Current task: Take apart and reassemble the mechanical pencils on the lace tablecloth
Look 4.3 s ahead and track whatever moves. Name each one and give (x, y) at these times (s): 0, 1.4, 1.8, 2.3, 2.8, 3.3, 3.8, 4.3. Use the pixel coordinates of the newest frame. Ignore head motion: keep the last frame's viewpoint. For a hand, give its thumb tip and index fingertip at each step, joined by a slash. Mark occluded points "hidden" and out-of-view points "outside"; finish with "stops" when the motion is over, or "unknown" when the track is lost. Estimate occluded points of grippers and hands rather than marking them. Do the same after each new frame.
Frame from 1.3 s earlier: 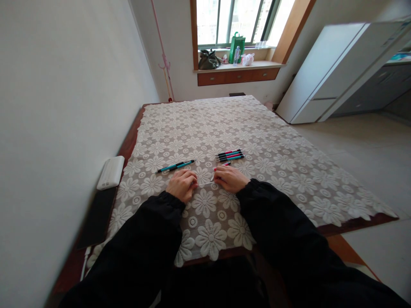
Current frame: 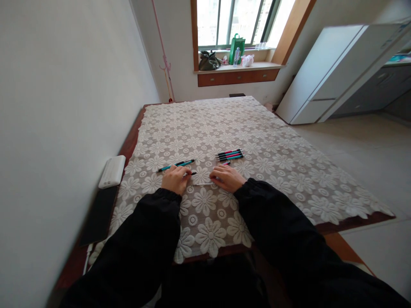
left hand: (190, 175)/(191, 174) (203, 188)/(208, 186) (204, 188)/(208, 185) (202, 185)/(206, 185) (202, 185)/(204, 183) (201, 182)/(201, 181) (198, 180)/(201, 179) (200, 182)/(204, 179)
right hand: (211, 179)/(211, 181) (214, 178)/(212, 177) (213, 175)/(209, 176) (213, 172)/(214, 171) (216, 179)/(217, 175) (219, 180)/(220, 176) (210, 182)/(212, 178) (208, 184)/(211, 181)

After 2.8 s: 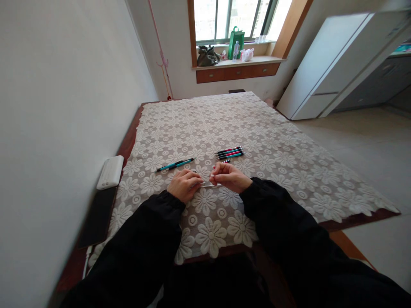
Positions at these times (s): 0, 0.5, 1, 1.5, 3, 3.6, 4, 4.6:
small white plastic pencil mechanism: (211, 177) (213, 175) (207, 178) (205, 180) (205, 178) (205, 179) (205, 179) (202, 175)
right hand: (215, 178)/(216, 174) (218, 179)/(219, 175) (209, 181)/(211, 177) (207, 184)/(210, 180) (207, 181)/(210, 176) (207, 181)/(210, 178) (206, 182)/(210, 178) (209, 176)/(204, 177)

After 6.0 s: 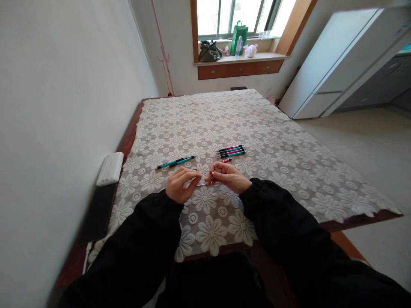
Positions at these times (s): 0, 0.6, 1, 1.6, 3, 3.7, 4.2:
right hand: (212, 174)/(211, 173) (208, 176)/(208, 174) (208, 177)/(209, 174) (206, 179)/(207, 179) (207, 178)/(208, 180) (208, 178)/(210, 183) (207, 180)/(207, 179)

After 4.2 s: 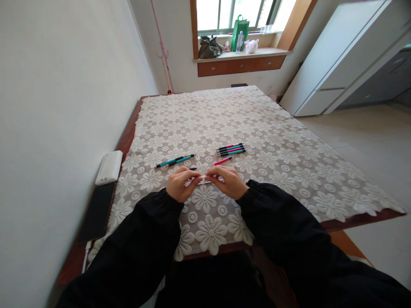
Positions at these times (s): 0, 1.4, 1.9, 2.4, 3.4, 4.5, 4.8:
small white plastic pencil mechanism: (204, 177) (206, 187) (207, 192) (207, 191) (206, 189) (204, 183) (207, 178)
left hand: (201, 179)/(201, 177) (204, 188)/(203, 187) (205, 194)/(204, 189) (205, 193)/(204, 187) (206, 192)/(204, 191) (201, 178)/(204, 197) (203, 182)/(201, 177)
right hand: (206, 179)/(207, 178) (211, 185)/(208, 185) (212, 192)/(208, 187) (211, 192)/(207, 185) (212, 188)/(207, 184) (210, 183)/(208, 184) (212, 177)/(211, 176)

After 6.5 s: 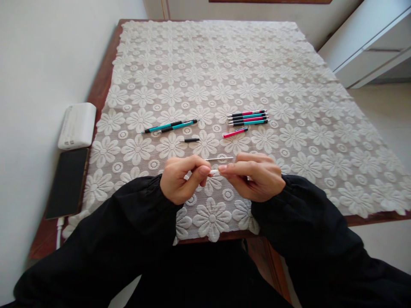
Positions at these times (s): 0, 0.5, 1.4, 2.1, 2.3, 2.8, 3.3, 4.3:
left hand: (211, 169)/(212, 177) (214, 174)/(211, 177) (214, 174)/(211, 177) (215, 176)/(211, 176) (214, 177)/(212, 177) (215, 179)/(211, 177) (215, 176)/(210, 179) (219, 197)/(213, 183)

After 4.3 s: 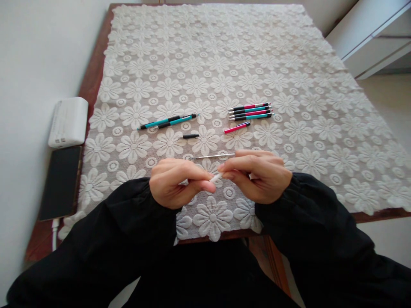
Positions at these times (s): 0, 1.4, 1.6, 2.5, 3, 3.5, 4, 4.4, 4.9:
left hand: (221, 200)/(215, 183) (219, 195)/(213, 180) (219, 189)/(211, 175) (218, 183)/(213, 175) (219, 183)/(214, 175) (219, 183)/(216, 175) (218, 181)/(216, 174) (217, 181)/(215, 174) (215, 179)/(215, 173)

